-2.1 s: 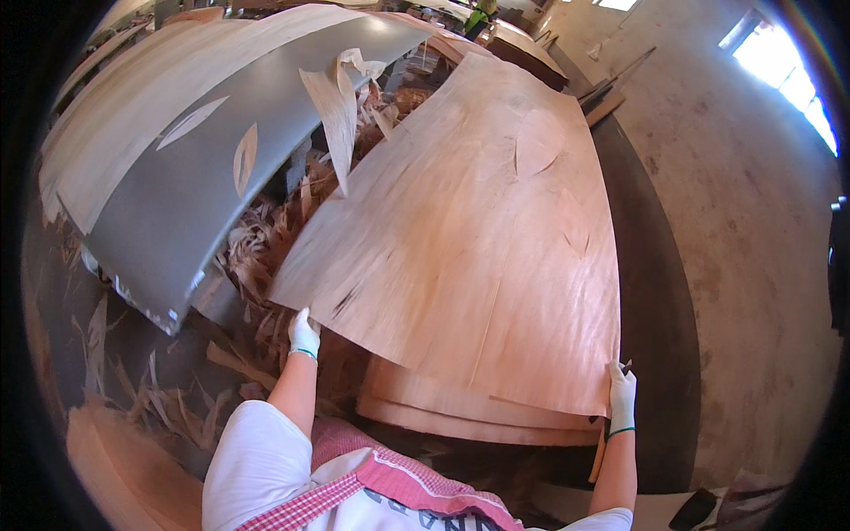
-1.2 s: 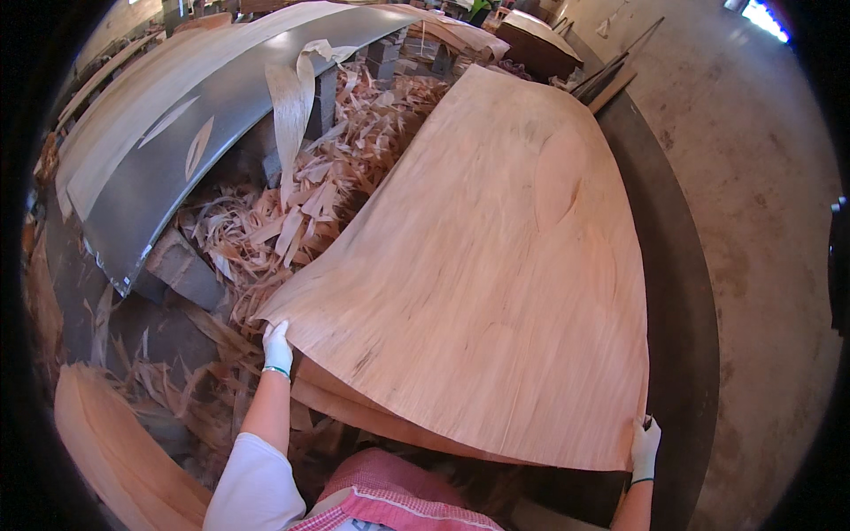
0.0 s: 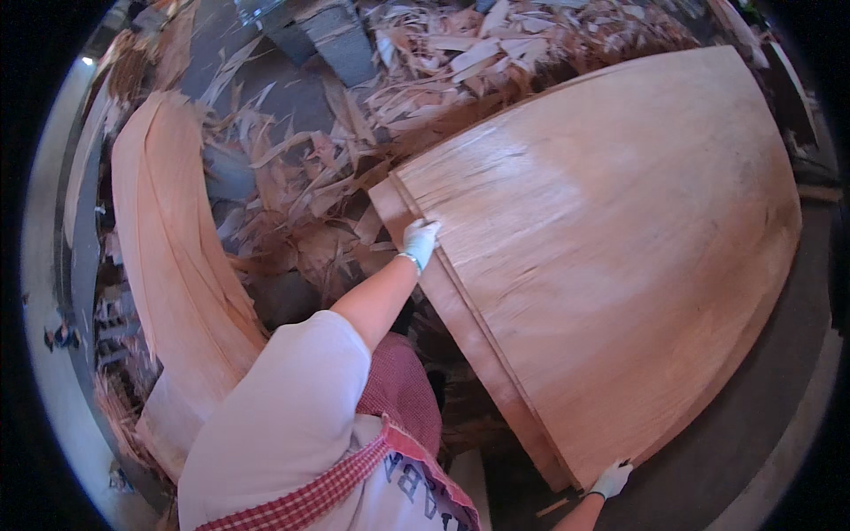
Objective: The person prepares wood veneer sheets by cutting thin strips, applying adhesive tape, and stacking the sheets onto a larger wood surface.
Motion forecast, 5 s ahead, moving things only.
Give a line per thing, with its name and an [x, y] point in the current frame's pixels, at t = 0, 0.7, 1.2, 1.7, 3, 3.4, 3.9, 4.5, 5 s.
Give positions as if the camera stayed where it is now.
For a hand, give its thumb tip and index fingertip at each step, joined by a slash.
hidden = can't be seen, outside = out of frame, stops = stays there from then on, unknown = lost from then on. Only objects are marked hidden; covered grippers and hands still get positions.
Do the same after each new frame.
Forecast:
large veneer sheet with oval patches: [618, 239] [590, 250] [550, 298] [548, 308] [681, 192] stops
long bamboo stick: [554, 507] [554, 507] [554, 507] [554, 507] [584, 512] [733, 407] [730, 325] [649, 212] [547, 48]
small dark knife: [624, 463] [606, 449] [596, 433] [594, 432] [567, 513] [618, 499] [570, 453] [485, 353] [322, 390]
left hand: [441, 226]/[440, 227] [423, 220]/[415, 227] [412, 207]/[408, 209] [396, 195]/[395, 198] [466, 319]/[482, 298] [466, 321]/[482, 300] [466, 252]/[460, 234] [456, 226]/[447, 215] [522, 154]/[506, 161]
right hand: [626, 457]/[627, 466] [602, 446]/[602, 448] [592, 429]/[590, 437] [590, 428]/[589, 435] [573, 507]/[569, 515] [621, 491]/[618, 499] [575, 437]/[562, 447] [475, 333]/[463, 348] [276, 363]/[282, 330]

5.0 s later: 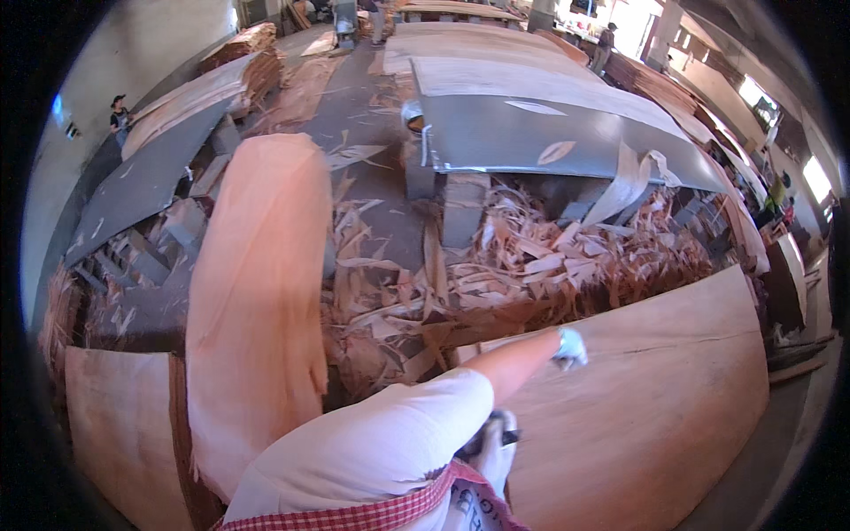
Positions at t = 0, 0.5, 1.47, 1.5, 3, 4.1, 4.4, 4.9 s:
long bamboo stick: [624, 348] [619, 340] [511, 160] [511, 159] [448, 67] [472, 69] stops
small dark knife: [509, 437] [458, 429] [459, 201] [457, 202] [436, 104] [445, 110] [442, 110] [448, 100]
large pale veneer sheet: [545, 86] [545, 86] [545, 86] [545, 86] [491, 88] [470, 64] stops
left hand: [584, 365]/[576, 367] [576, 360]/[562, 363] [341, 249]/[339, 245] [340, 247]/[339, 243] [380, 82]/[373, 84] [427, 79]/[425, 80] stops
right hand: [493, 420]/[489, 408] [444, 411]/[437, 403] [450, 196]/[452, 201] [449, 197]/[451, 202] [447, 95]/[444, 98] [441, 108]/[445, 113] [439, 108]/[439, 113] [446, 97]/[444, 104]

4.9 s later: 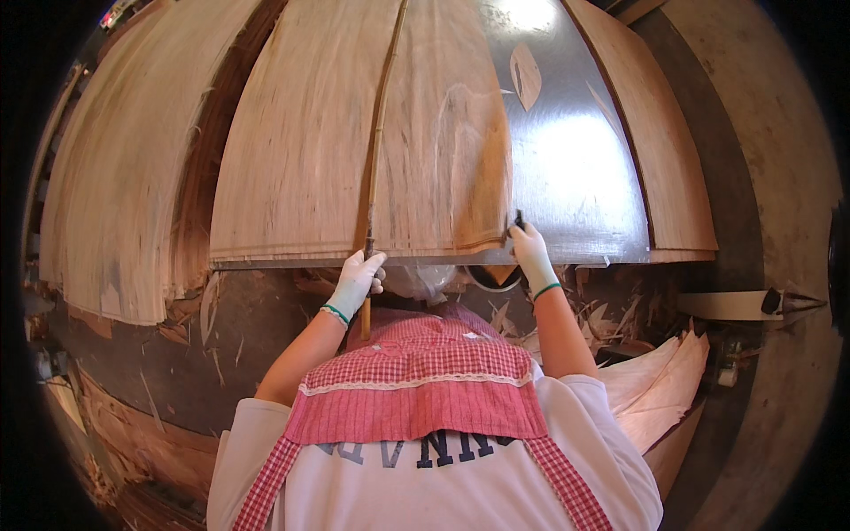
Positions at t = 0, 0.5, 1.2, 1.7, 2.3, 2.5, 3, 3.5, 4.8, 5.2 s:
long bamboo stick: [379, 126] [385, 122] [385, 122] [385, 88] [387, 272] [396, 264] [335, 262] [408, 241] hidden [626, 269]
small dark knife: [519, 222] [529, 230] [514, 232] [508, 221] [300, 209] [302, 211] [342, 170] [399, 68] [619, 222] [627, 273]
large pale veneer sheet: [438, 126] [450, 125] [448, 119] [441, 82] [376, 54] [348, 48] [299, 69] [277, 69] [492, 79] [488, 92]
left hand: [382, 255]/[381, 259] [386, 254]/[385, 258] [385, 255]/[384, 260] [382, 256]/[380, 264] [401, 292]/[400, 297] [411, 275]/[407, 282] [352, 271]/[349, 278] [310, 283]/[331, 234] [383, 251]/[381, 251] [401, 245]/[401, 248]
right hand: [511, 225]/[511, 231] [519, 230]/[525, 228] [512, 236]/[516, 223] [508, 229]/[514, 225] [306, 212]/[313, 208] [305, 219]/[315, 214] [331, 176]/[354, 170] [369, 71]/[364, 84] [614, 219]/[616, 221] [623, 276]/[633, 277]

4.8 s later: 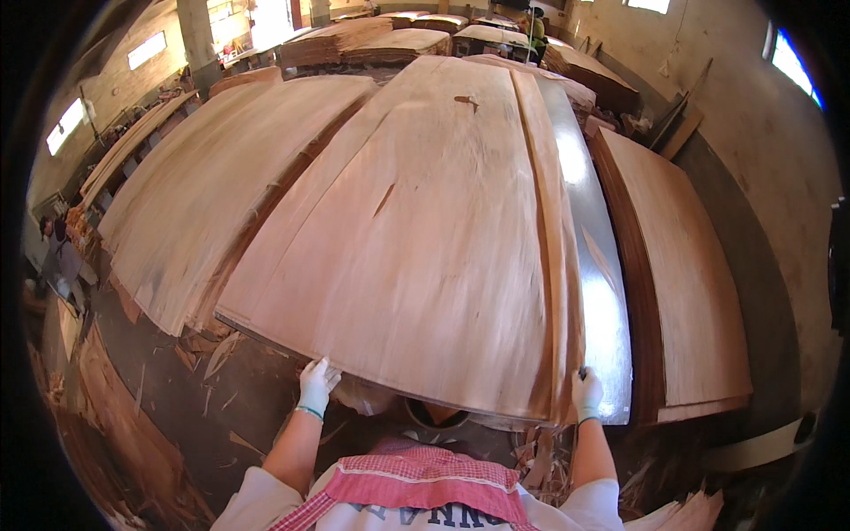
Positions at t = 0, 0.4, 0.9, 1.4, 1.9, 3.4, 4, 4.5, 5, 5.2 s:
long bamboo stick: hidden [590, 426] [578, 443] [617, 417] [653, 424] [325, 206] hidden hidden hidden hidden
small dark knife: [583, 374] [591, 431] [573, 485] [617, 420] [650, 446] [516, 417] [504, 423] outside outside outside
large pale veneer sheet: [425, 226] [421, 238] [434, 241] [473, 234] [501, 247] [466, 239] stops
left hand: [325, 357]/[325, 357] [341, 358]/[342, 361] [429, 387]/[417, 367] [439, 389]/[427, 364] [430, 390]/[417, 364] [272, 339]/[263, 336] [239, 317]/[229, 313] [398, 304]/[399, 291] [646, 509]/[651, 495] outside
right hand: [576, 371]/[580, 374] [585, 433]/[598, 435] [567, 485]/[574, 486] [614, 419]/[619, 422] [651, 445]/[655, 450] [505, 412]/[500, 418] [496, 421]/[492, 426] outside outside outside

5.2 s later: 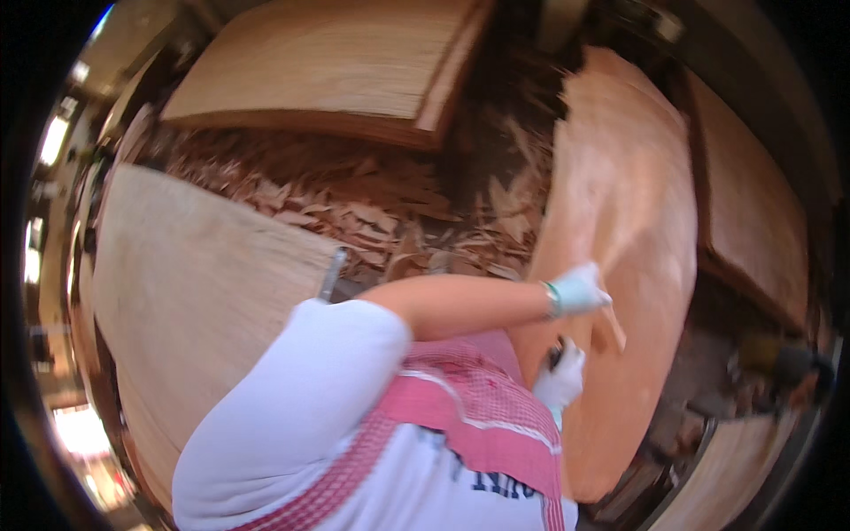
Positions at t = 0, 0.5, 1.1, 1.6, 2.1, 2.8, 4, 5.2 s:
small dark knife: [555, 354] [528, 181] [387, 63] [175, 90] [139, 103] [228, 143] [262, 133] [247, 125]
long pinkish veneer strip: [624, 226] [512, 46] [126, 255] [184, 347] [158, 264] stops
left hand: [606, 301]/[591, 282] [512, 91]/[514, 92] [127, 252]/[131, 242] [197, 359]/[204, 351] [171, 215]/[175, 216] [154, 205]/[147, 208] [188, 162]/[182, 164] [201, 142]/[203, 144]
right hand: [556, 353]/[564, 336] [515, 182]/[520, 165] [382, 71]/[378, 76] [178, 74]/[178, 93] [138, 105]/[131, 116] [225, 147]/[230, 147] [263, 130]/[260, 135] [245, 126]/[248, 128]

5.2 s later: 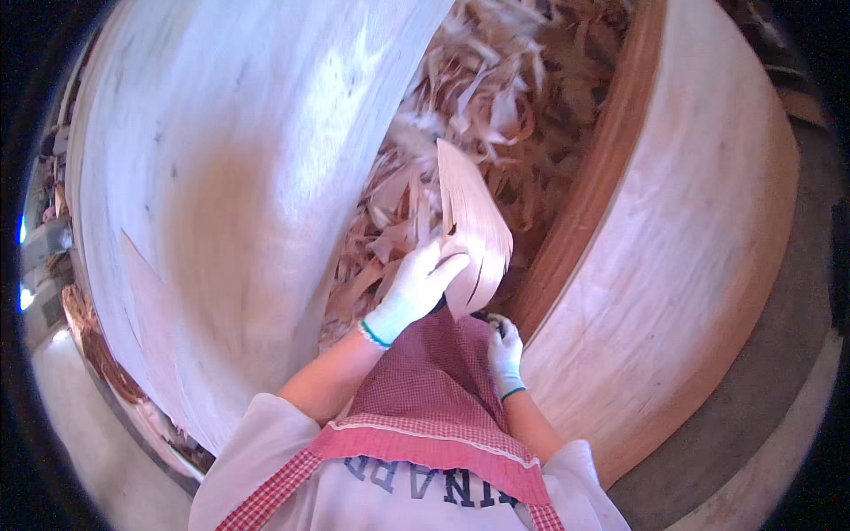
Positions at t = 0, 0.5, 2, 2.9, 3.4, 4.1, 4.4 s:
small dark knife: [497, 325] [620, 241] [218, 80] [203, 102] [254, 68] [181, 162] [171, 189]
short tapered veneer piece: [471, 232] hidden [204, 154] [189, 168] [204, 145] [229, 161] [221, 239]
right hand: [495, 323]/[495, 317] [565, 272]/[548, 118] [230, 70]/[230, 64] [205, 97]/[206, 91] [254, 72]/[257, 58] [184, 167]/[180, 152] [173, 210]/[186, 199]

